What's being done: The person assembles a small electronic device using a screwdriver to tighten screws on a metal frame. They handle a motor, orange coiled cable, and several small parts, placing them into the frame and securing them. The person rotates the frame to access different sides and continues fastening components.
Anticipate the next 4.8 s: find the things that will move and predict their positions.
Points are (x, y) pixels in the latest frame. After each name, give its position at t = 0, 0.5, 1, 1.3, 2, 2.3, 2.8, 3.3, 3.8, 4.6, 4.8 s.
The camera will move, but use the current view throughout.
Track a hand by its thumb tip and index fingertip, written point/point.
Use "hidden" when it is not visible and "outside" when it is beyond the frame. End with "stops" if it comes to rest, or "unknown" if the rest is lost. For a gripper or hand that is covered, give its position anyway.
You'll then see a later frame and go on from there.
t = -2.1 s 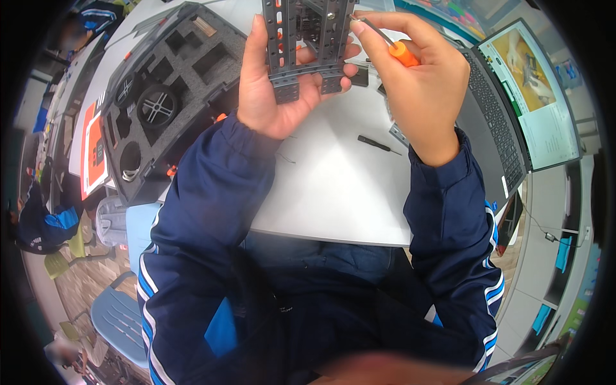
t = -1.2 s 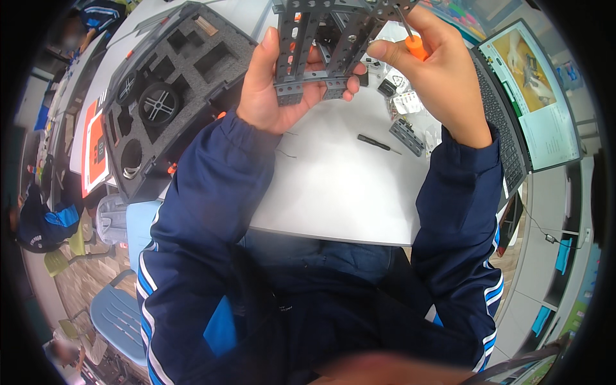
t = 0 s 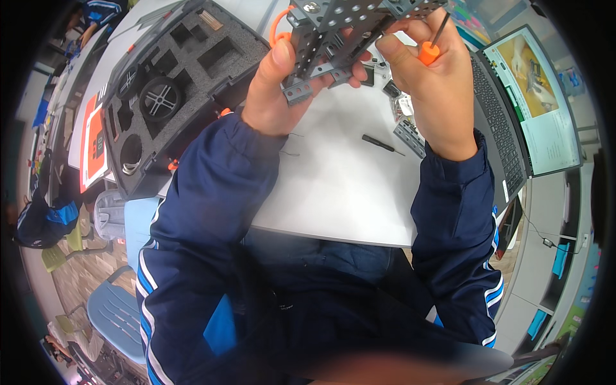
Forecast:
gray metal robot frame with motors and orange coiled cables: (329, 31) (321, 22) (328, 20) (335, 25) (341, 27) (339, 26) (342, 27) (351, 31) (361, 37) (356, 32) (348, 27)
orange-handled screwdriver: (428, 52) (423, 45) (402, 61) (405, 62) (408, 68) (399, 68) (401, 65) (397, 65) (400, 81) (400, 80) (397, 63)
left hand: (271, 45)/(353, 25) (273, 37)/(339, 16) (298, 29)/(331, 19) (303, 28)/(333, 24) (311, 31)/(336, 24) (316, 34)/(341, 33) (322, 34)/(344, 36) (326, 37)/(350, 36) (336, 47)/(347, 36) (320, 33)/(347, 30) (326, 37)/(340, 35)
right hand: (374, 38)/outside (369, 35)/(378, 17) (395, 62)/(389, 44) (397, 60)/(392, 47) (396, 63)/(392, 53) (392, 67)/(388, 53) (400, 67)/(392, 49) (395, 67)/(393, 67) (404, 59)/(382, 67) (403, 59)/(386, 71) (393, 67)/(396, 61)

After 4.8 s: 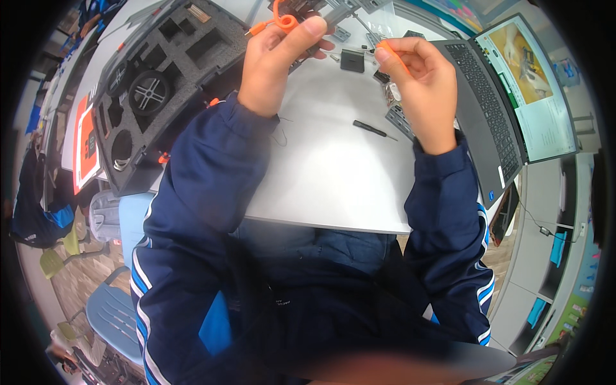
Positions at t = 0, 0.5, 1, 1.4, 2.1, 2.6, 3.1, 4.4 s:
gray metal robot frame with motors and orange coiled cables: (335, 13) (352, 23) (334, 13) (355, 24) (335, 15) (344, 17) (337, 15) (348, 16)
left hand: (312, 23)/(328, 22) (337, 43)/(329, 33) (327, 31)/(327, 27) (326, 39)/(331, 23) (312, 25)/(332, 20) (317, 24)/(340, 23) (318, 23)/(339, 23) (317, 19)/(338, 30)
right hand: (383, 52)/(385, 46) (388, 49)/(372, 56) (397, 47)/(393, 41) (391, 51)/(371, 66) (398, 45)/(374, 56) (377, 48)/(388, 47) (387, 42)/(380, 52) (370, 51)/(375, 52)

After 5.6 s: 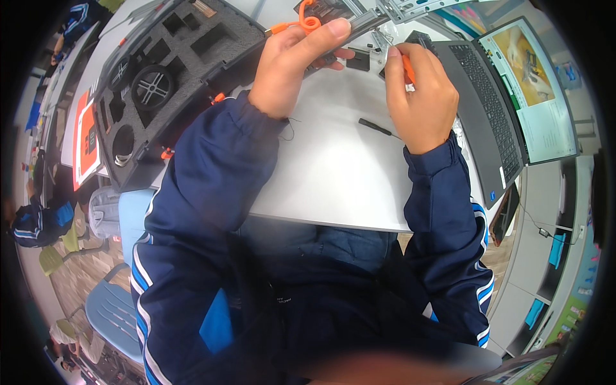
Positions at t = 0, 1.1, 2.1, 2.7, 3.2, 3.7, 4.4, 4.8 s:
gray metal robot frame with motors and orange coiled cables: (361, 19) (355, 18) (361, 21) (362, 21) (370, 26) (356, 17) (351, 20) (365, 36)
orange-handled screwdriver: (403, 60) (391, 48) (397, 62) (403, 60) (400, 67) (390, 46) (390, 45) (404, 68)
left hand: (328, 18)/(351, 26) (325, 16)/(350, 29) (346, 33)/(350, 37) (349, 37)/(353, 44) (342, 39)/(347, 28) (335, 27)/(349, 36) (324, 23)/(348, 34) (350, 50)/(351, 41)
right hand: (393, 53)/(394, 56) (385, 54)/(388, 45) (394, 47)/(387, 61) (388, 48)/(388, 57) (400, 45)/(391, 62) (380, 50)/(384, 47) (386, 51)/(391, 48) (410, 51)/(390, 64)

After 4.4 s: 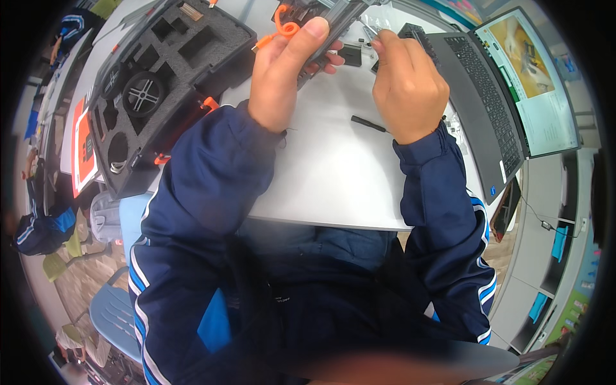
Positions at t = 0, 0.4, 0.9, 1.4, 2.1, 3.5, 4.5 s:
gray metal robot frame with motors and orange coiled cables: (337, 15) (352, 30) (335, 21) (344, 24) (336, 19) (344, 22) (308, 24)
orange-handled screwdriver: (380, 38) (395, 62) (377, 39) (382, 51) (379, 42) (399, 70) (457, 53)
left hand: (307, 20)/(336, 30) (336, 46)/(339, 37) (312, 23)/(337, 37) (324, 38)/(336, 36) (309, 22)/(333, 28) (320, 42)/(332, 24) (268, 10)/(315, 6)
right hand: (376, 46)/(381, 42) (400, 44)/(380, 58) (375, 48)/(380, 50) (385, 43)/(372, 63) (375, 47)/(381, 46) (390, 45)/(372, 62) (432, 37)/(434, 44)

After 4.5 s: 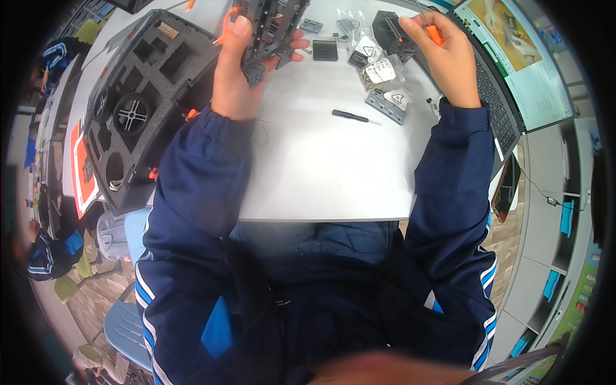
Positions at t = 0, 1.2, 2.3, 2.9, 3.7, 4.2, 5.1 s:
gray metal robot frame with motors and orange coiled cables: (274, 27) (269, 27) (252, 23) (333, 104) (275, 152) (259, 143) (265, 143)
orange-handled screwdriver: (432, 33) (407, 60) (397, 59) (400, 72) (405, 96) (337, 50) (464, 77)
left hand: (230, 21)/(280, 8) (202, 23)/(297, 23) (175, 33)/(305, 24) (292, 165)/(289, 90) (295, 192)/(247, 160) (287, 186)/(234, 167) (290, 187)/(244, 162)
right hand: (404, 20)/(408, 27) (391, 68)/(391, 63) (379, 61)/(377, 59) (474, 40)/(459, 36) (372, 86)/(367, 78) (310, 54)/(318, 44) (461, 71)/(463, 71)

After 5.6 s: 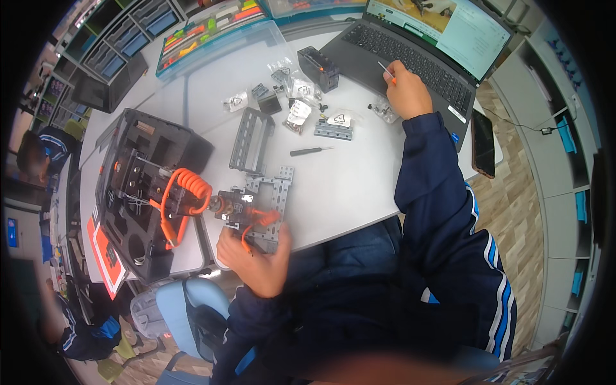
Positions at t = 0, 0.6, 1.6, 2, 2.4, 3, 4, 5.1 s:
gray metal robot frame with motors and orange coiled cables: (245, 200) (247, 201) (247, 202) (248, 196) (237, 196) (267, 190) (265, 198) (267, 198)
orange-handled screwdriver: (393, 79) (395, 78) (393, 80) (371, 95) (269, 205) (311, 190) (330, 199) (352, 82)
black controller box: (319, 69) (319, 69) (319, 69) (319, 69) (319, 69) (319, 69) (319, 69) (324, 93)
left hand: (281, 229)/(235, 219) (285, 229)/(237, 220) (283, 229)/(239, 220) (287, 226)/(237, 218) (290, 225)/(241, 217) (286, 248)/(248, 229) (230, 209)/(188, 200) (255, 202)/(191, 194)
right hand: (387, 75)/(391, 74) (386, 74)/(391, 71) (384, 73)/(388, 69) (343, 89)/(345, 80) (254, 226)/(245, 184) (288, 213)/(276, 171) (302, 202)/(304, 190) (321, 94)/(349, 90)

